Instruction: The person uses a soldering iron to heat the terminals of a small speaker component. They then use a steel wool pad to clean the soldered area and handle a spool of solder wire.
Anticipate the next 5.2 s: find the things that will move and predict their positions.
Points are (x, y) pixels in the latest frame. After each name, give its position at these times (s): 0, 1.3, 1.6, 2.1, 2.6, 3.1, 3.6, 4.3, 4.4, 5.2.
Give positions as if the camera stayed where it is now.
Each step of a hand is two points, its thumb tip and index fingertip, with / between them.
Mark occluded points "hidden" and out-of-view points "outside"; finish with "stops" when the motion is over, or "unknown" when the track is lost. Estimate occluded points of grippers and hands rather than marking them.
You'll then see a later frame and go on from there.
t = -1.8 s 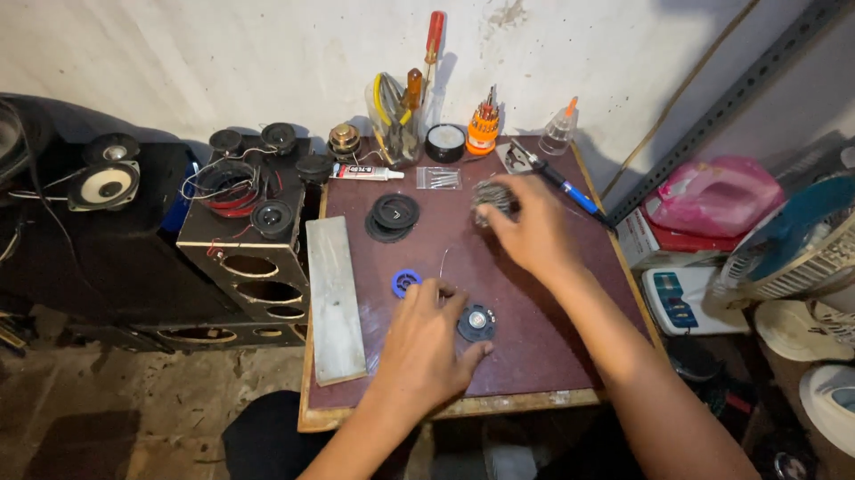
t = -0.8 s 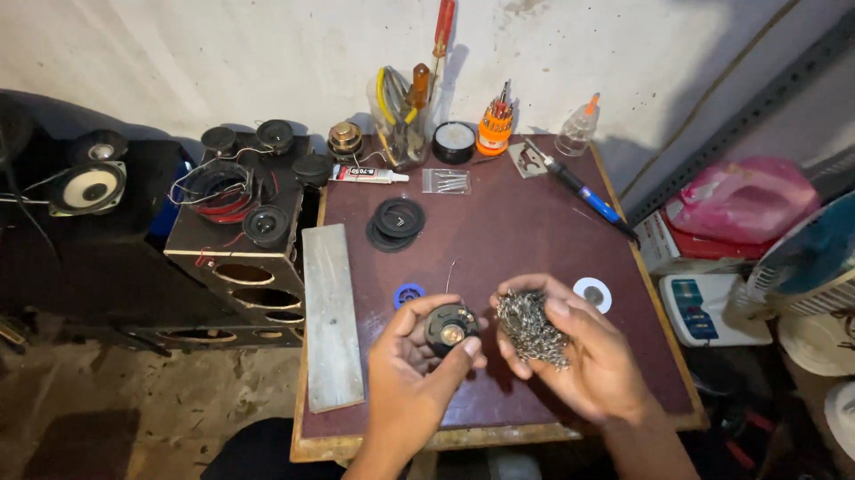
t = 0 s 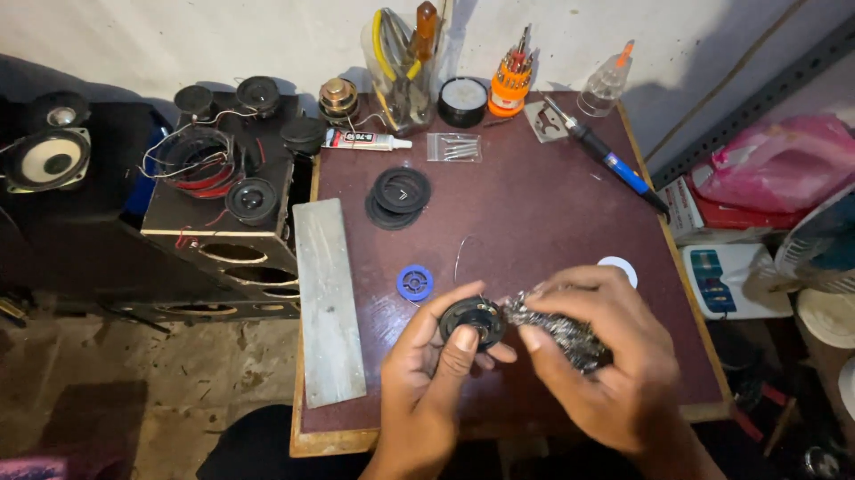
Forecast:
small round black speaker: (472, 324) (487, 337) (485, 334) (484, 330) (484, 329) (492, 340) (500, 347) stops
steel wool pad: (561, 333) (578, 328) (541, 311) (584, 329) (577, 321) (603, 372) (597, 361) (599, 346) (599, 349) (578, 343)
left hand: (470, 329)/(483, 290) (479, 341)/(494, 303) (481, 344)/(493, 301) (485, 339)/(492, 299) (487, 336)/(493, 299) (489, 334)/(508, 298) (497, 346)/(516, 308) (503, 348)/(516, 310) (503, 350)/(511, 311) (506, 353)/(522, 320)
right hand: (529, 326)/(531, 300) (572, 346)/(569, 291) (542, 354)/(521, 277) (563, 335)/(571, 294) (550, 313)/(561, 286) (572, 370)/(556, 344) (569, 368)/(548, 326) (566, 346)/(563, 322) (559, 342)/(564, 332) (543, 332)/(541, 317)

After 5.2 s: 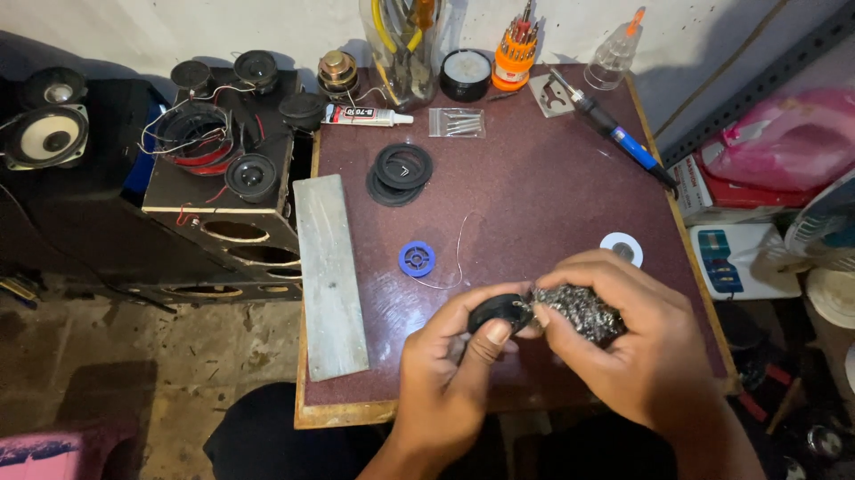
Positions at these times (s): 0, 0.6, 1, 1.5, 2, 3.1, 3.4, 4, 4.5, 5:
steel wool pad: (578, 313) (588, 305) (562, 310) (581, 295) (611, 275) (551, 316) (561, 316) (597, 299) (602, 304) (609, 316)
left hand: (506, 323)/(522, 291) (491, 313)/(503, 282) (501, 316)/(511, 283) (504, 317)/(515, 285) (491, 309)/(505, 280) (491, 314)/(498, 276) (491, 314)/(501, 278) (492, 311)/(506, 285) (501, 318)/(515, 290) (505, 321)/(526, 294)
right hand: (543, 303)/(541, 288) (554, 306)/(554, 278) (530, 306)/(532, 281) (551, 286)/(558, 261) (584, 275)/(606, 230) (523, 322)/(519, 296) (529, 320)/(523, 297) (575, 279)/(570, 266) (573, 281)/(564, 274) (580, 290)/(574, 278)

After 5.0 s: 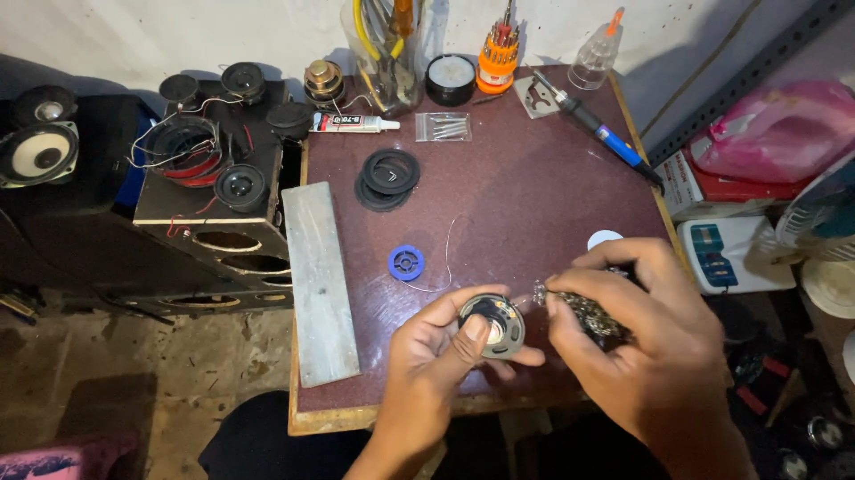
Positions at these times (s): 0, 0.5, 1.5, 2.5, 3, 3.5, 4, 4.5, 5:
steel wool pad: (589, 313) (577, 337) (581, 333) (581, 330) stops
right hand: (561, 289)/(554, 277) (538, 327)/(534, 312) (531, 318)/(518, 314) (525, 316)/(521, 315) (526, 317)/(521, 317) (522, 316)/(520, 313) (524, 314)/(517, 318) (523, 317)/(514, 317) (518, 311)/(517, 316)

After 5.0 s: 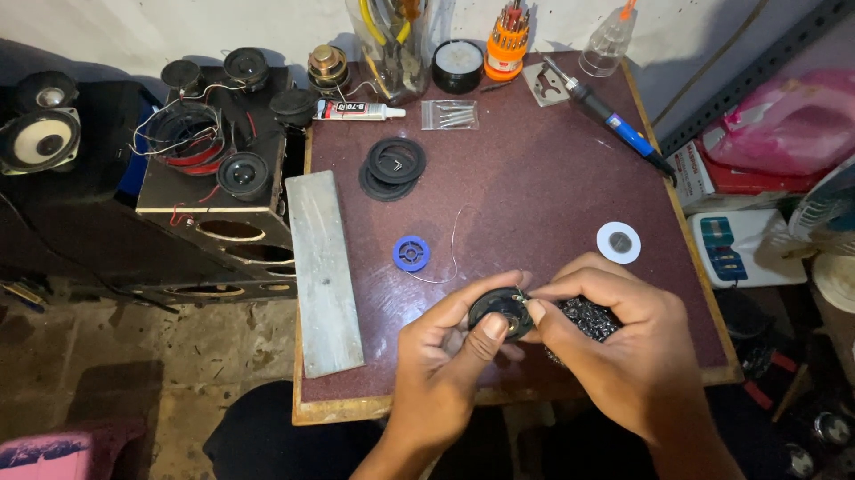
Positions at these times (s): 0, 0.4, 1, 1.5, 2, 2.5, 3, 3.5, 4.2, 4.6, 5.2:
small round black speaker: (502, 315) (502, 316) (501, 316) (501, 315) (497, 314) (499, 315) (501, 317) (501, 314) (491, 303) (490, 303) (478, 313)
steel wool pad: (585, 323) (590, 329) (589, 327) (586, 325) (585, 329) (587, 332) (589, 334) (585, 331) (583, 288) (579, 311) (579, 311)
blue spool of solder wire: (410, 253) (410, 253) (410, 253) (410, 253) (410, 253) (410, 253) (410, 253) (410, 253) (410, 253) (410, 253) (431, 250)
left hand: (504, 320)/(518, 281) (501, 317)/(517, 275) (499, 321)/(517, 277) (500, 319)/(519, 283) (496, 319)/(513, 281) (495, 317)/(517, 277) (498, 320)/(515, 277) (501, 322)/(518, 278) (501, 323)/(501, 279) (512, 337)/(513, 292) (412, 283)/(434, 242)
right hand: (526, 304)/(525, 309) (538, 307)/(527, 316) (531, 307)/(522, 313) (524, 301)/(522, 308) (529, 306)/(519, 308) (531, 308)/(521, 316) (535, 309)/(521, 316) (530, 306)/(521, 312) (552, 295)/(549, 271) (515, 236)/(490, 202) (501, 218)/(495, 214)

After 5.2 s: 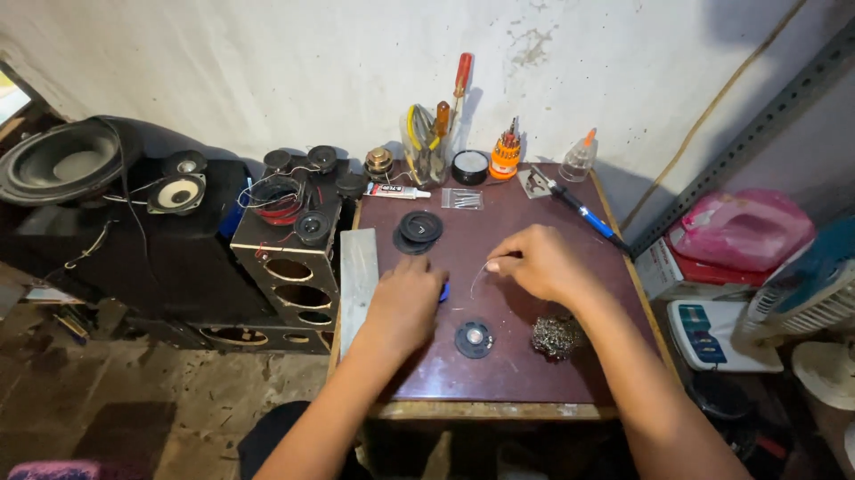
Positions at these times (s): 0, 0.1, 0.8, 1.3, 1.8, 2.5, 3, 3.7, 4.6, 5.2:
blue spool of solder wire: (440, 289) (440, 285) (473, 303) (466, 308) (401, 251) (394, 244) (394, 246) (352, 235) (395, 237) (449, 257)
left hand: (424, 313)/(443, 283) (423, 305)/(439, 273) (466, 317)/(494, 281) (461, 325)/(489, 283) (386, 270)/(417, 225) (380, 261)/(411, 219) (377, 264)/(413, 220) (338, 254)/(362, 208) (392, 252)/(399, 213) (457, 274)/(445, 240)
right hand: (492, 265)/(488, 262) (506, 259)/(499, 254) (574, 222)/(570, 222) (564, 225)/(561, 223) (509, 283)/(506, 287) (489, 312)/(480, 314) (487, 307)/(481, 312) (493, 291)/(489, 299) (479, 276)/(479, 285) (466, 304)/(471, 315)

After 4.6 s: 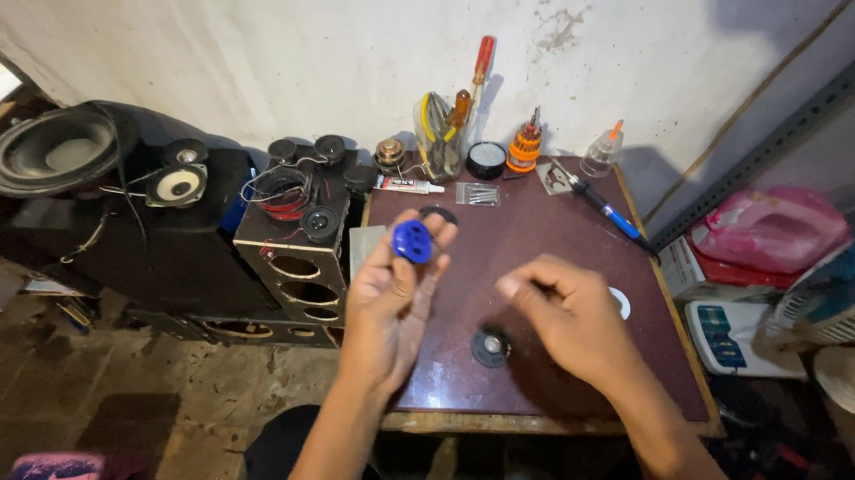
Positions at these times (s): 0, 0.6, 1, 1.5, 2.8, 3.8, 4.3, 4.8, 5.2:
steel wool pad: (554, 345) (554, 345) (554, 345) (554, 345) (554, 345) (554, 345) (554, 345) (554, 345) (617, 257)
blue spool of solder wire: (413, 243) (471, 265) (459, 259) (471, 269) (467, 305) (498, 299) (477, 283) (465, 268) hidden
left hand: (411, 260)/(417, 215) (481, 284)/(466, 245) (456, 265)/(468, 246) (486, 288)/(466, 251) (475, 324)/(472, 289) (513, 298)/(482, 284) (466, 305)/(475, 272) (445, 283)/(479, 245) (456, 293)/(476, 259)
right hand: (504, 285)/(503, 295) (487, 313)/(492, 326) (482, 314)/(483, 323) (499, 311)/(488, 308) (513, 272)/(515, 280) (519, 252)/(523, 260) (518, 256)/(514, 260) (528, 242)/(525, 245) (571, 336)/(569, 287)

